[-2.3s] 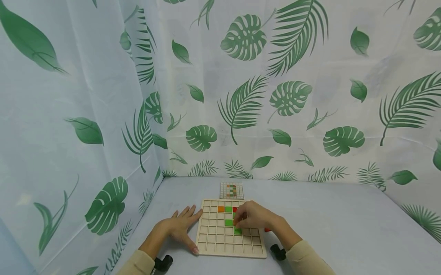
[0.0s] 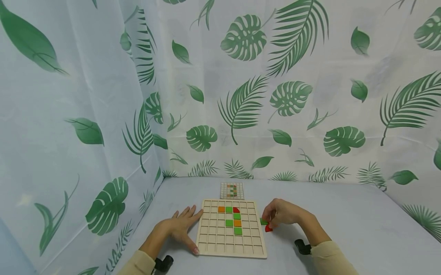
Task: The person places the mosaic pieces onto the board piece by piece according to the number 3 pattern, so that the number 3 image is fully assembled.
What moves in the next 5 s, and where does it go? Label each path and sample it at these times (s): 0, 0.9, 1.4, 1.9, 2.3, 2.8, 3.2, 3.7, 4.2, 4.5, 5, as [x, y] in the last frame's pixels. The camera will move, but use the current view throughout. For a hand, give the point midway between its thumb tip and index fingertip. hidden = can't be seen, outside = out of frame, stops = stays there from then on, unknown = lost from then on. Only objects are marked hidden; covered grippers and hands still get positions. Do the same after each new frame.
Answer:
red quarter-circle mosaic tile: [269, 228] [268, 228] [264, 221] [259, 216] [256, 214] [252, 214] [249, 217] [241, 222] [237, 227] [237, 232] [237, 237]
right hand: [274, 224] [274, 229] [270, 222] [264, 217] [262, 216] [258, 214] [254, 215] [247, 222] [245, 226] [244, 231] [244, 234]

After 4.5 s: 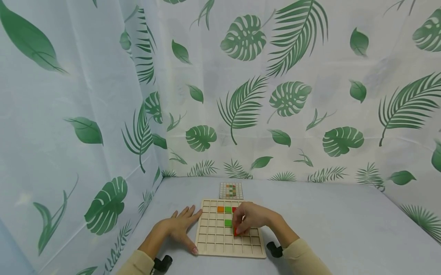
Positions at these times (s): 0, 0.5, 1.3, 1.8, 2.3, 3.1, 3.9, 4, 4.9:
right hand: [244, 231] [243, 234] [243, 237] [242, 237] [243, 238] [244, 238] [243, 231] [244, 221] [259, 207]

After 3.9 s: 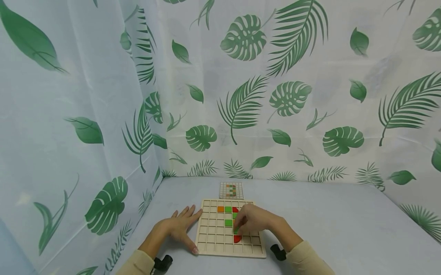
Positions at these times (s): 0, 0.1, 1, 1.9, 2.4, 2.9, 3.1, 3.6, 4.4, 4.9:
green square mosaic tile: hidden hidden [263, 219] [263, 219] [262, 219] [262, 219] [262, 218] [261, 218] [247, 213] [236, 216]
right hand: [243, 231] [244, 221] [259, 207] [263, 213] [267, 218] [268, 219] [267, 218] [268, 217] [252, 211] [242, 214]

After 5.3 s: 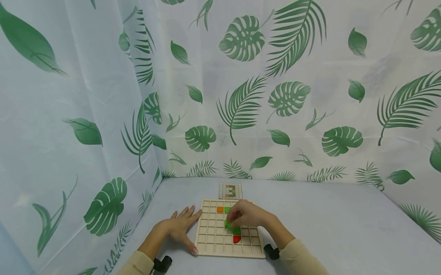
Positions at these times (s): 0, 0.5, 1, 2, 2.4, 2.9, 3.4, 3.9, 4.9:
green square mosaic tile: [229, 225] [228, 232] [228, 235] [227, 239] stops
right hand: [237, 224] [235, 229] [233, 232] [234, 239] [235, 239] [234, 232] [237, 222] [246, 213] [258, 210]

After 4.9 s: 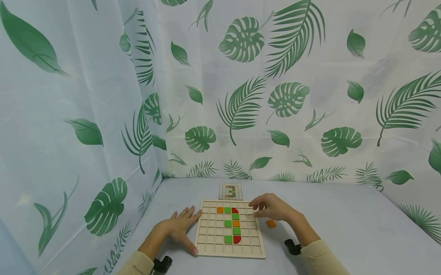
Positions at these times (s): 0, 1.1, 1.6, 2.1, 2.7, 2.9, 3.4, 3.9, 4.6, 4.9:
orange square mosaic tile: [271, 224] [271, 224] [270, 223] [269, 223] [263, 217] [259, 215] [252, 212] [243, 212] [233, 217] [226, 221]
right hand: [258, 210] [270, 218] [277, 224] [277, 223] [268, 215] [264, 213] [256, 209] [248, 210] [238, 215] [232, 218]

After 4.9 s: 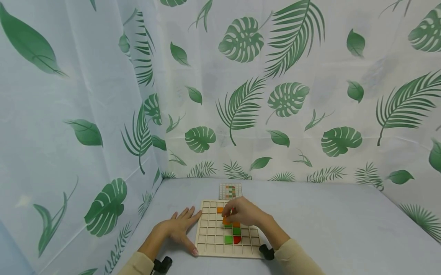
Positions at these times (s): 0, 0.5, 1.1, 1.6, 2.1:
orange square mosaic tile: [226, 221] [220, 227] [219, 235] [219, 239] [219, 239]
right hand: [232, 218] [227, 224] [225, 231] [224, 236] [225, 239]

